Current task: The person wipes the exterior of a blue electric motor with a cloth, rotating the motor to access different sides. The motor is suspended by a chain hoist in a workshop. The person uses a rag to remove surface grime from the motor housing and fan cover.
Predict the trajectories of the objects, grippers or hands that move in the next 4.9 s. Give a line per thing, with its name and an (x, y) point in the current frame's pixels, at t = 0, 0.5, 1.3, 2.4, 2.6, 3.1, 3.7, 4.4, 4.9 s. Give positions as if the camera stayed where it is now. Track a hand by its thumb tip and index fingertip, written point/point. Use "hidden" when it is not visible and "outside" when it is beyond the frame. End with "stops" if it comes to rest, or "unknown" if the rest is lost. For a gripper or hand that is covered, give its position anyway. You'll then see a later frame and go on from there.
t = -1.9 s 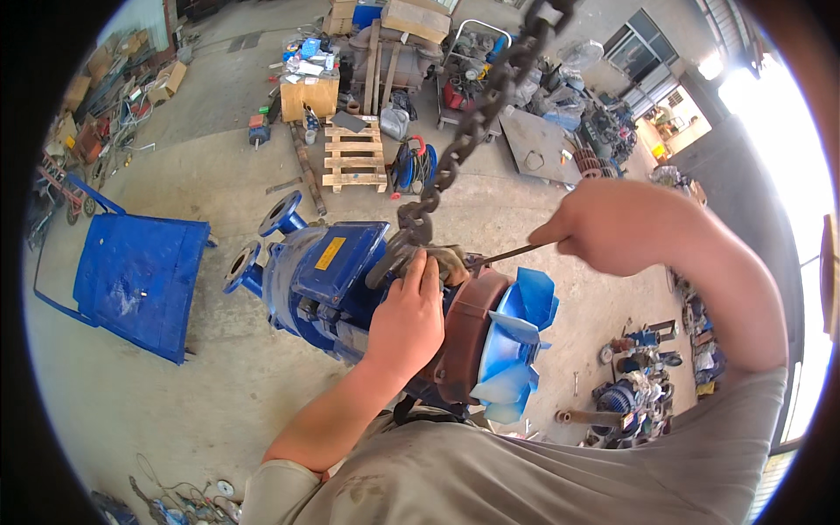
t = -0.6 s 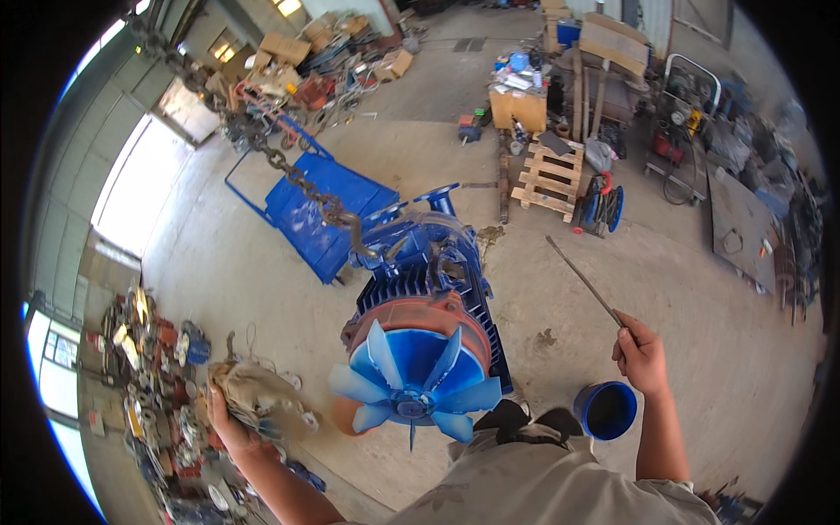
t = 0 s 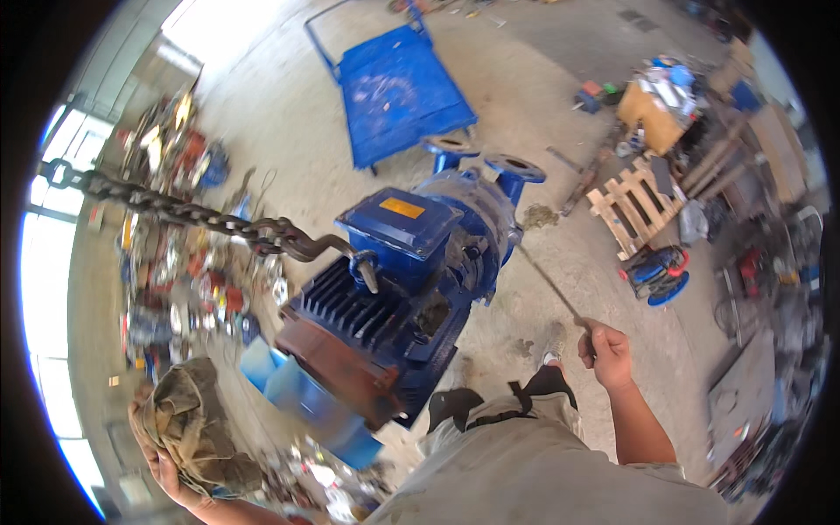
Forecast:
dirty brown rag: (194, 427) (473, 387) (515, 323) (373, 335) (368, 328) (451, 329) (446, 295) (440, 291) (441, 300)
metal rod with looped handle: (556, 291) (546, 290) (581, 256) (520, 197) (519, 196) (525, 198) (507, 247) (490, 259) (502, 262)
left hand: (153, 452)/(142, 417) (471, 403)/(456, 381) (521, 346)/(508, 345) (404, 334)/(374, 340) (397, 325)/(370, 326) (453, 329)/(433, 329) (431, 305)/(423, 306) (460, 276)/(451, 297) (452, 293)/(440, 311)
right hand: (597, 327)/(574, 326) (590, 280)/(587, 298) (600, 215)/(615, 236) (565, 179)/(570, 194) (565, 178)/(568, 193) (573, 181)/(574, 197) (545, 219)/(549, 231) (506, 252)/(506, 259) (521, 251)/(519, 257)

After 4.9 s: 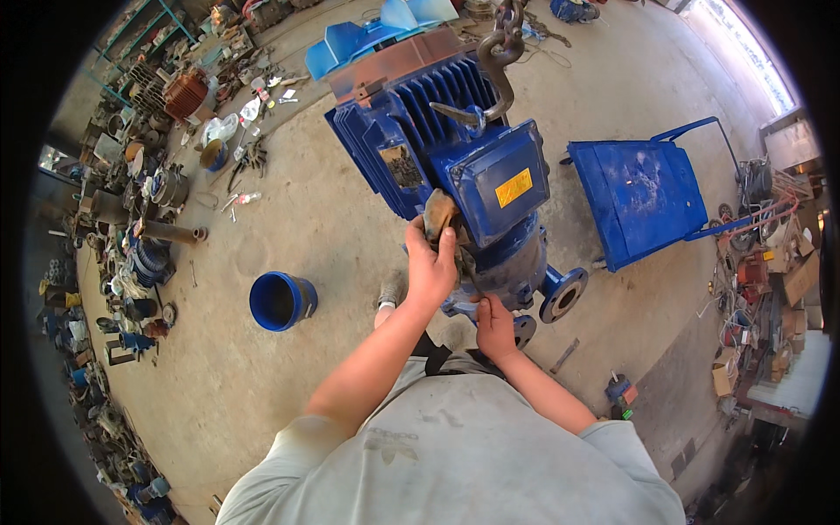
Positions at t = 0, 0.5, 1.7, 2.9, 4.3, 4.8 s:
dirty brown rag: (441, 220) (442, 222) (421, 182) (428, 175) (416, 153) (417, 177)
metal rod with looped handle: (475, 286) (476, 287) (462, 253) (453, 247) (448, 229) (454, 241)
left hand: (448, 232)/(429, 220) (442, 216)/(432, 217) (444, 211)/(434, 216) (444, 203)/(437, 215) (436, 191)/(432, 207) (432, 211)/(426, 219)
right hand: (486, 305)/(479, 304) (486, 301)/(480, 299) (462, 260)/(460, 256) (449, 252)/(451, 249) (448, 249)/(449, 250) (461, 263)/(462, 264)

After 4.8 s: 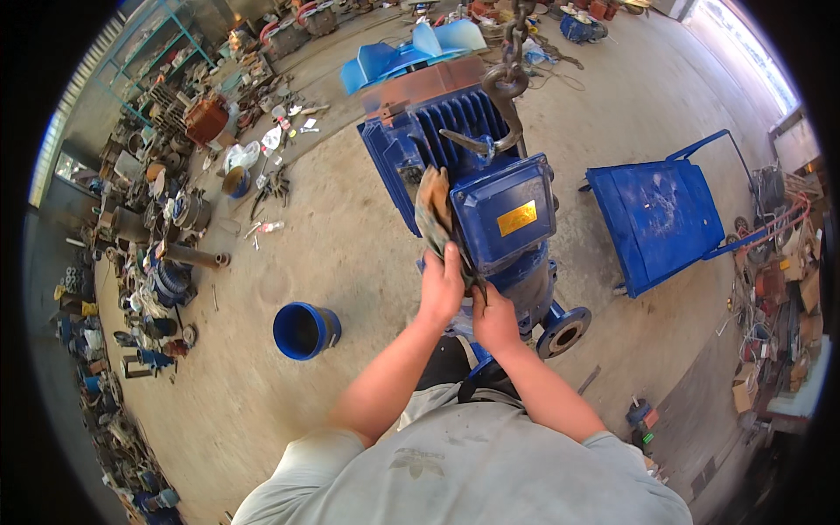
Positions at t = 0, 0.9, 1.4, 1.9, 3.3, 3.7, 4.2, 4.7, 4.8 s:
dirty brown rag: (437, 213) (430, 210) (435, 191) (433, 183) (415, 298) (446, 362) (424, 292) (418, 187) (421, 188)
metal rod with looped handle: (474, 276) (474, 280) (471, 247) (473, 268) (379, 462) (405, 431) (476, 313) (496, 249) (492, 244)
left hand: (452, 246)/(447, 254) (435, 212)/(421, 201) (440, 197)/(422, 188) (426, 206)/(419, 189) (402, 298)/(409, 292) (415, 299)/(422, 296) (414, 268)/(418, 255) (420, 199)/(410, 175) (422, 198)/(410, 178)
right hand: (481, 297)/(481, 297) (490, 336)/(481, 332) (484, 296)/(490, 259) (494, 330)/(492, 290) (450, 508)/(423, 468) (472, 486)/(439, 454) (566, 386)/(531, 373) (532, 308)/(528, 279) (522, 293)/(518, 259)

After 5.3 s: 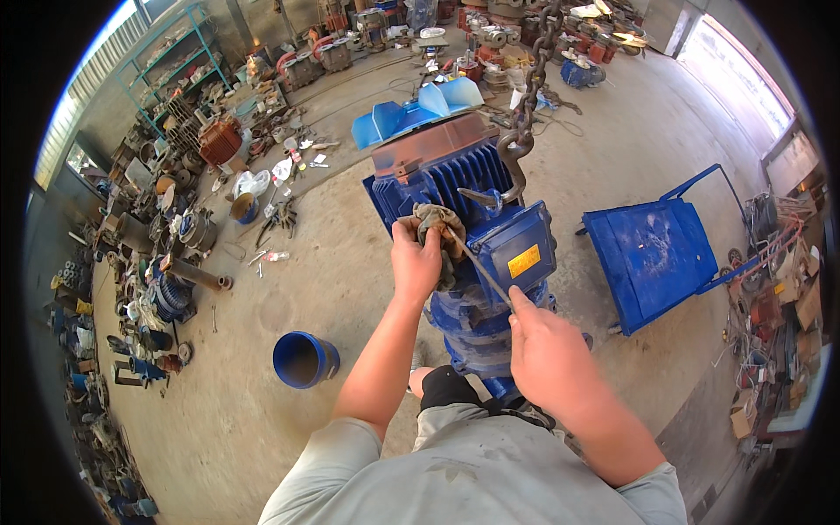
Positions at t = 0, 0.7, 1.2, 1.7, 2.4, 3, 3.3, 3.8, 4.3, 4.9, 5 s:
dirty brown rag: (437, 232) (441, 228) (440, 209) (438, 198) (432, 214) (452, 297) (456, 340) (373, 325) (504, 389) (528, 410) (551, 425)
metal rod with looped handle: (483, 272) (464, 266) (467, 257) (460, 244) (458, 263) (487, 327) (513, 372) (573, 402) (563, 418) (609, 423) (568, 436)
left hand: (433, 225)/(418, 221) (442, 215)/(429, 214) (451, 215)/(442, 212) (443, 204)/(438, 211) (437, 214)/(438, 220) (464, 309)/(461, 310) (449, 334)/(448, 330) (358, 314)/(371, 295) (498, 391)/(499, 374) (524, 420)/(529, 406) (546, 419)/(549, 406)
right hand: (514, 327)/(519, 293) (477, 337)/(483, 288) (478, 316)/(479, 273) (476, 310)/(476, 263) (472, 321)/(471, 277) (516, 378)/(509, 347) (548, 419)/(543, 396) (576, 415)/(569, 402) (569, 420)/(567, 401) (579, 460)/(571, 444) (572, 444)/(563, 429)

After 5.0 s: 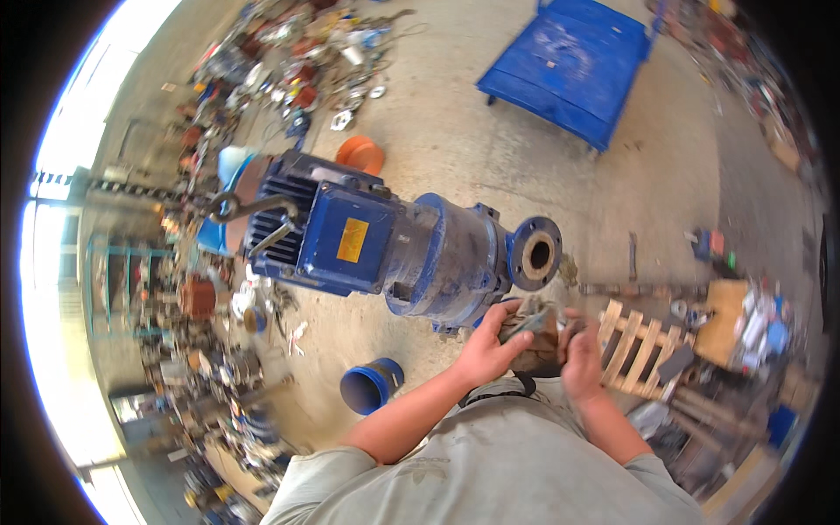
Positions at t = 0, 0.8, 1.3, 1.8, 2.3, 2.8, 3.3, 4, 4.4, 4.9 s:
dirty brown rag: (535, 331) (346, 187) (322, 203) (358, 270) (389, 196) (399, 227) (345, 250) (500, 206) (521, 185) (512, 244)
metal rod with looped handle: (567, 328) (322, 352) (314, 313) (300, 310) (314, 370) (340, 394) (367, 380) (411, 350) (483, 311) (477, 307)
left hand: (522, 329)/(523, 312) (339, 319)/(327, 300) (333, 290)/(323, 277) (324, 290)/(314, 270) (336, 353)/(333, 333) (357, 379)/(355, 360) (381, 370)/(382, 353) (427, 362)/(434, 346) (490, 340)/(495, 321) (503, 303)/(497, 273)
right hand: (574, 335)/(560, 321) (367, 205)/(357, 189) (348, 211)/(338, 200) (369, 263)/(368, 245) (390, 213)/(401, 209) (398, 224)/(407, 213) (364, 267)/(341, 252) (488, 212)/(475, 204) (520, 191)/(519, 179) (521, 241)/(521, 237)

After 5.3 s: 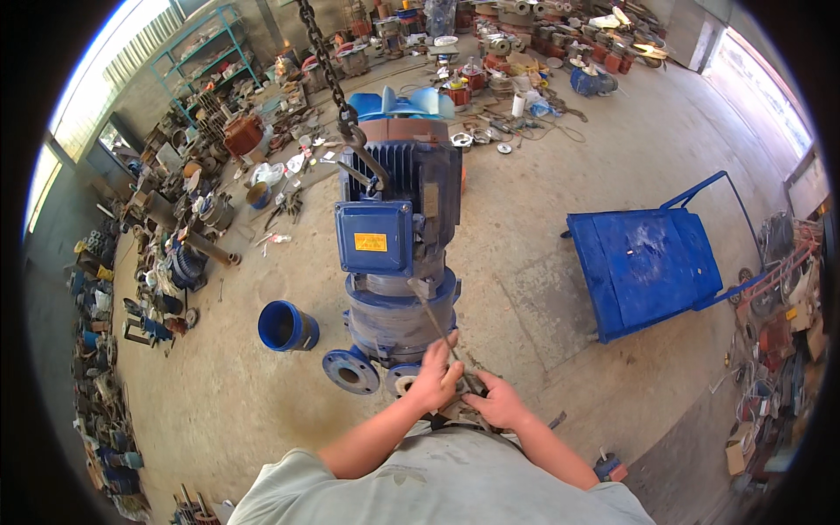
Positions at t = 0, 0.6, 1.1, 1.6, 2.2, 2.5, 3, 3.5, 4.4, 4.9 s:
blue electric motor with pump: (394, 236) (400, 235) (419, 234) (426, 232) (403, 232) stops
dirty brown rag: (470, 385) (486, 368) (511, 357) (504, 346) (457, 327) (428, 298) (384, 294) (426, 288) (500, 214) (428, 231)
metal rod with looped handle: (444, 335) (506, 319) (513, 320) (513, 298) (478, 272) (513, 283) (488, 310) (495, 297) (520, 181) (437, 188)
left hand: (459, 363)/(449, 332) (330, 334)/(303, 338) (323, 306)/(300, 304) (321, 289)/(299, 284) (437, 308)/(442, 299) (406, 278)/(411, 272) (373, 258)/(403, 235) (411, 238)/(421, 236) (498, 206)/(530, 209) (452, 262)/(425, 232)
right hand: (463, 399)/(468, 375) (496, 380)/(497, 359) (521, 372)/(521, 351) (513, 365)/(518, 335) (486, 351)/(495, 310) (524, 360)/(525, 329) (536, 350)/(530, 337) (533, 335)/(525, 322) (571, 174)/(545, 164) (477, 161)/(461, 173)

